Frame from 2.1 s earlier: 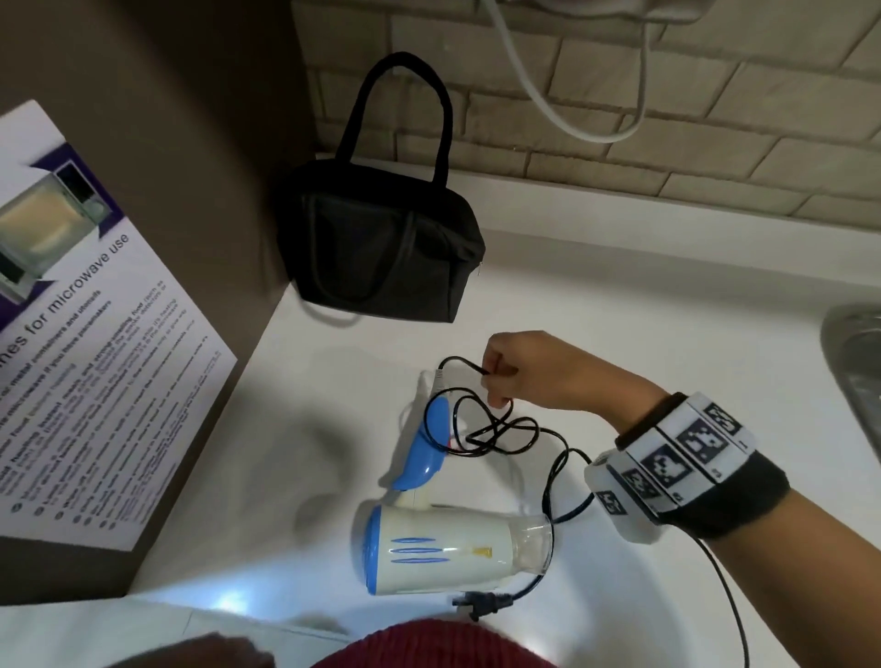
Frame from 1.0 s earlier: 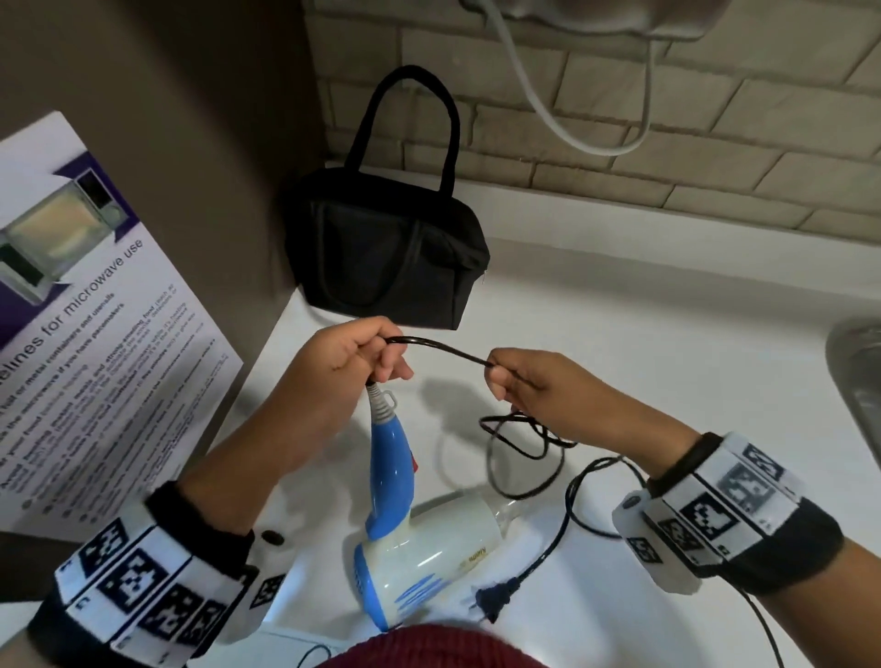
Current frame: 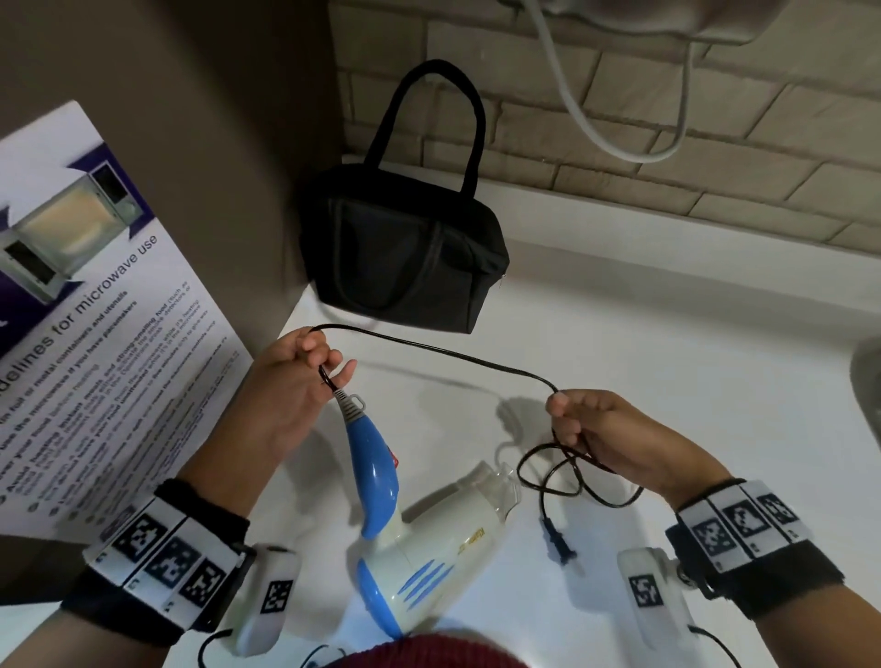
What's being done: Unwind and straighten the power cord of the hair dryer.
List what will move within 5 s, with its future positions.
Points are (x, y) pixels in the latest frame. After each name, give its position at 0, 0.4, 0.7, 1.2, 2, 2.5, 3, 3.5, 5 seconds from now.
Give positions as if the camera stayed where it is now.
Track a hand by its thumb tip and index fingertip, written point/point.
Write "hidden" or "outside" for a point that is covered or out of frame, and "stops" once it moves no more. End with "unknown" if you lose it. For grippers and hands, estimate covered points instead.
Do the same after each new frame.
black power cord: (548, 413) (556, 407) (559, 394) (517, 425) (469, 343) (465, 376) (466, 379) (475, 416) (485, 375)
left hand: (320, 361)/(314, 354) (310, 364)/(307, 361) (299, 396)/(317, 383) (464, 358)/(474, 339) (288, 304)/(308, 321) (275, 367)/(275, 366) (264, 392)/(263, 381) (279, 401)/(297, 415) (431, 338)/(461, 356)
right hand: (557, 402)/(557, 420) (586, 381)/(589, 412) (596, 386)/(599, 417) (513, 355)/(526, 403) (533, 362)/(543, 403) (578, 377)/(617, 406) (608, 377)/(627, 389) (609, 381)/(621, 403) (468, 424)/(558, 357)

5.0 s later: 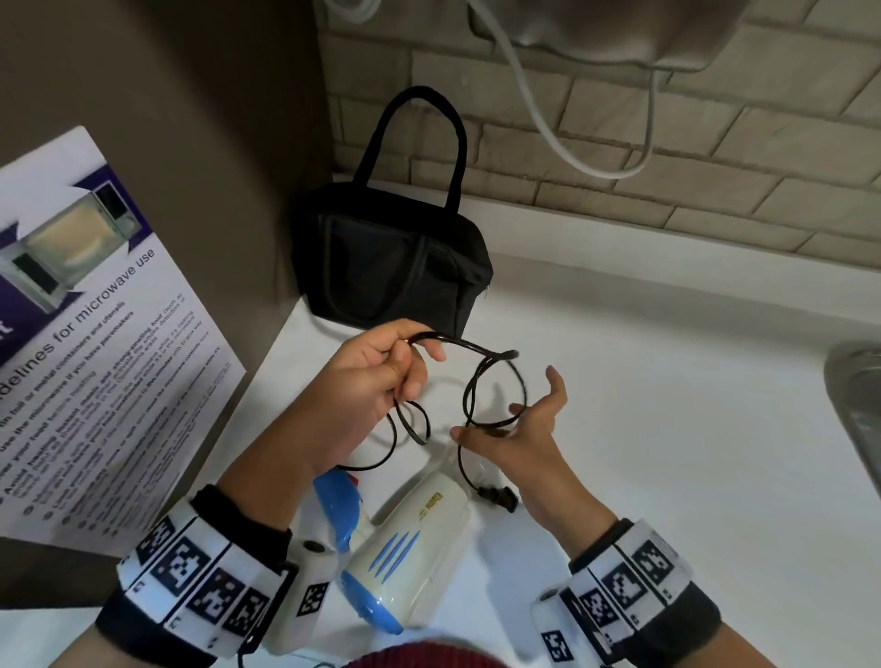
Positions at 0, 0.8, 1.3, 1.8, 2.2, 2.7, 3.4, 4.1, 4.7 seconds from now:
black power cord: (468, 379) (458, 385) (488, 369) (463, 376) (464, 370) (481, 386) (470, 367) (441, 375) (425, 346)
left hand: (414, 342)/(442, 358) (334, 394)/(362, 410) (464, 369)/(461, 368) (439, 339)/(451, 366) (444, 353)/(449, 400) (467, 378)/(481, 421) (439, 355)/(469, 366) (383, 334)/(398, 359) (313, 277)/(334, 306)
right hand: (454, 428)/(539, 362) (595, 412)/(591, 411) (551, 413)/(531, 412) (561, 448)/(557, 469) (537, 414)/(520, 404) (524, 418)/(516, 386) (558, 401)/(520, 406) (636, 367)/(623, 360) (596, 399)/(600, 429)

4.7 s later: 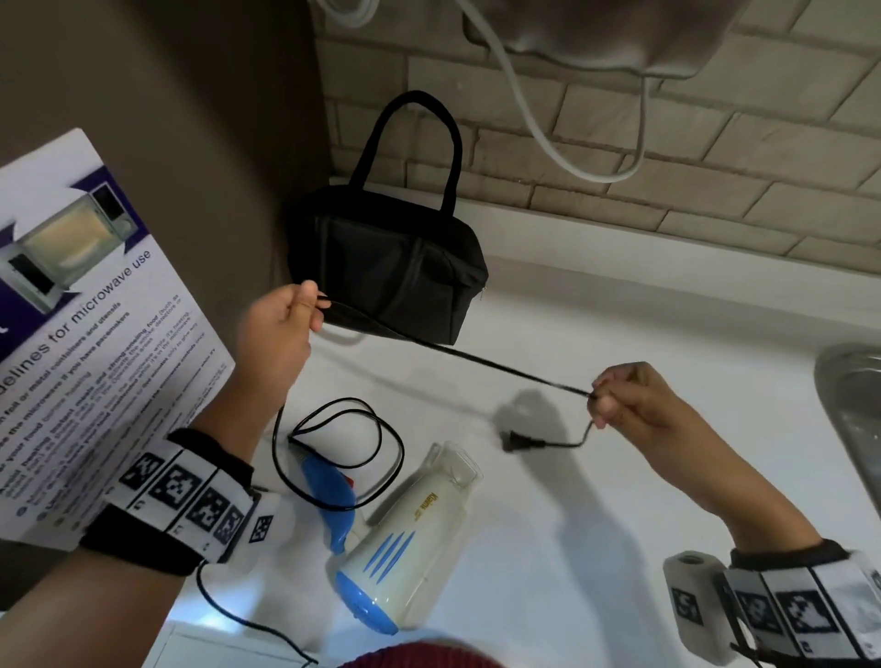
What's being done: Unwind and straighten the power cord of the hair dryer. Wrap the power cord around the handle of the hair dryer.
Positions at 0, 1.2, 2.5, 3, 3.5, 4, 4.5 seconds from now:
black power cord: (420, 347) (422, 373) (381, 397) (381, 397) (362, 382) (382, 404) (358, 396)
left hand: (309, 279)/(330, 308) (319, 335)/(333, 349) (308, 364)/(324, 368) (296, 484)/(303, 494) (304, 453)/(299, 465) (304, 431)/(306, 433) (301, 375)/(338, 393)
right hand: (589, 399)/(593, 428) (667, 448)/(660, 435) (625, 447)/(642, 430) (423, 456)/(409, 439) (323, 464)/(326, 456) (420, 357)/(426, 346) (370, 365)/(341, 294)

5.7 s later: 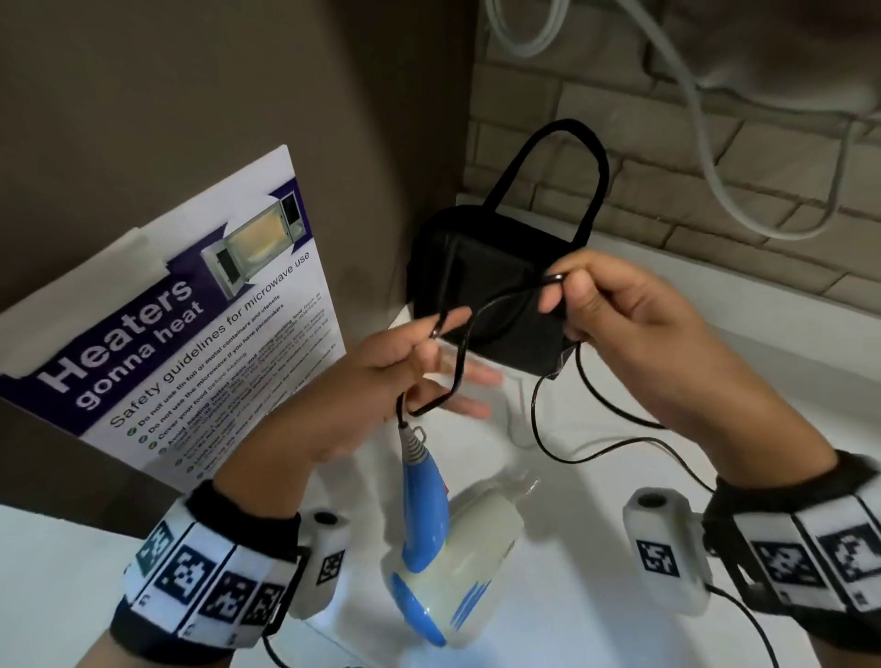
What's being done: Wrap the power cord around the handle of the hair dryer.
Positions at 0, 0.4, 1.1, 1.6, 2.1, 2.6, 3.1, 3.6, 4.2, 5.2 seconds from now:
white and blue hair dryer: (454, 558) (450, 535) (456, 539) (452, 525) (450, 525) (453, 539) (451, 536) (446, 545) (453, 557) (450, 549)
black power cord: (516, 331) (489, 343) (484, 382) (484, 388) (455, 395) (500, 369) (490, 372) (454, 371) (505, 401) (524, 405)
left hand: (442, 340)/(472, 313) (432, 343)/(485, 347) (468, 349)/(493, 362) (450, 328)/(504, 321) (415, 301)/(437, 277) (487, 321)/(547, 359) (460, 316)/(472, 349) (428, 309)/(455, 334) (475, 345)/(523, 390) (511, 339)/(557, 401)
right hand: (560, 276)/(536, 309) (506, 311)/(495, 327) (498, 347)/(516, 361) (486, 395)/(482, 404) (502, 443)/(491, 453) (513, 290)/(512, 314) (513, 311)/(506, 332) (482, 467)/(459, 443) (531, 335)/(542, 360) (554, 334)/(556, 346)

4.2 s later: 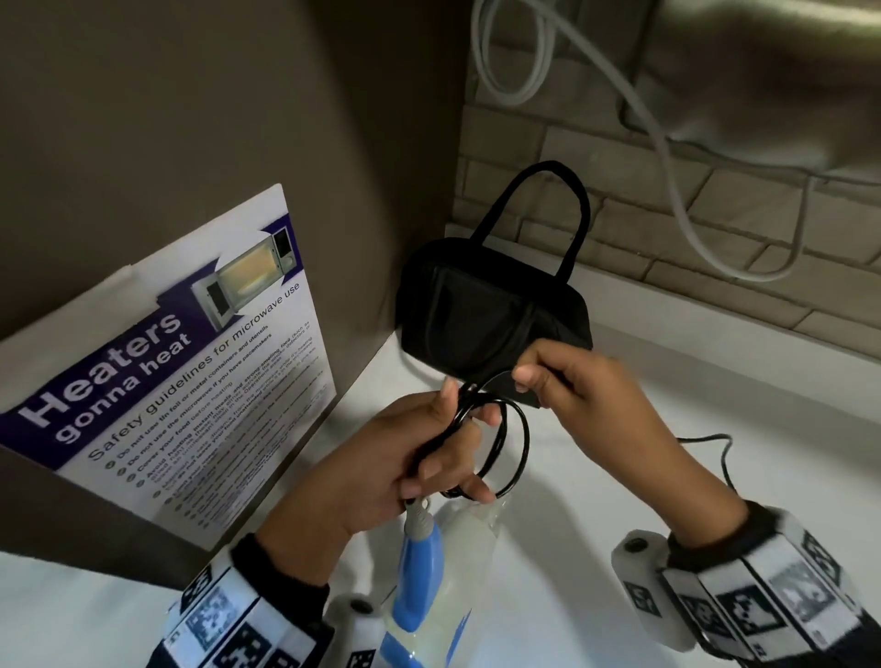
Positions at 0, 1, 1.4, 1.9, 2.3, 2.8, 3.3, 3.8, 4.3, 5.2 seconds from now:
white and blue hair dryer: (434, 595) (431, 587) (432, 583) (425, 568) (431, 565) (430, 577) (431, 571) stops
black power cord: (489, 434) (507, 439) (513, 447) (470, 397) (477, 418) (514, 454) (517, 443) (512, 427) stops
left hand: (459, 379)/(505, 425) (494, 375)/(537, 436) (470, 357)/(510, 432) (437, 347)/(450, 373) (468, 363)/(491, 392) (501, 386)/(504, 439) (513, 403)/(508, 432) (499, 418)/(486, 438) (472, 405)/(480, 440) (477, 397)/(482, 438)
right hand: (514, 369)/(525, 394) (535, 369)/(538, 381) (526, 372)/(533, 412) (537, 444)/(520, 461) (542, 502)/(529, 495) (518, 370)/(533, 405) (507, 410)/(514, 428) (549, 384)/(563, 427) (568, 399)/(544, 427) (529, 404)/(531, 387)

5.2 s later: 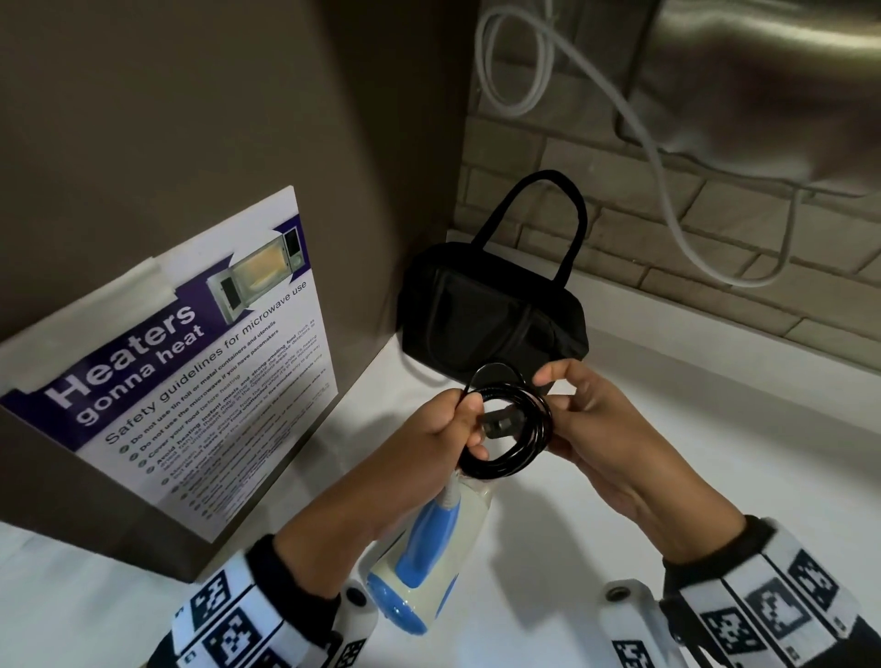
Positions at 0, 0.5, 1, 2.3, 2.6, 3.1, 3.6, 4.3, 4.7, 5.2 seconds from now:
white and blue hair dryer: (429, 552) (431, 548) (425, 567) (432, 547) (431, 552) (438, 565) (447, 572) (438, 562) (433, 552) (433, 552)
black power cord: (504, 424) (502, 416) (516, 410) (501, 415) (502, 413) (506, 412) (508, 406) (518, 410) (504, 402) (500, 400)
left hand: (476, 392)/(481, 431) (482, 382)/(497, 409) (493, 387)/(483, 428) (483, 378)/(482, 437) (479, 380)/(479, 432) (481, 379)/(502, 408) (484, 382)/(500, 388) (503, 398)/(514, 397) (490, 398)/(515, 399) (484, 369)/(515, 418)
right hand: (526, 400)/(528, 384) (497, 448)/(477, 416) (484, 463)/(450, 450) (547, 403)/(541, 405) (528, 416)/(502, 406) (517, 405)/(504, 396) (530, 407)/(543, 390) (556, 391)/(591, 365) (523, 406)/(519, 395) (521, 423)/(494, 394)

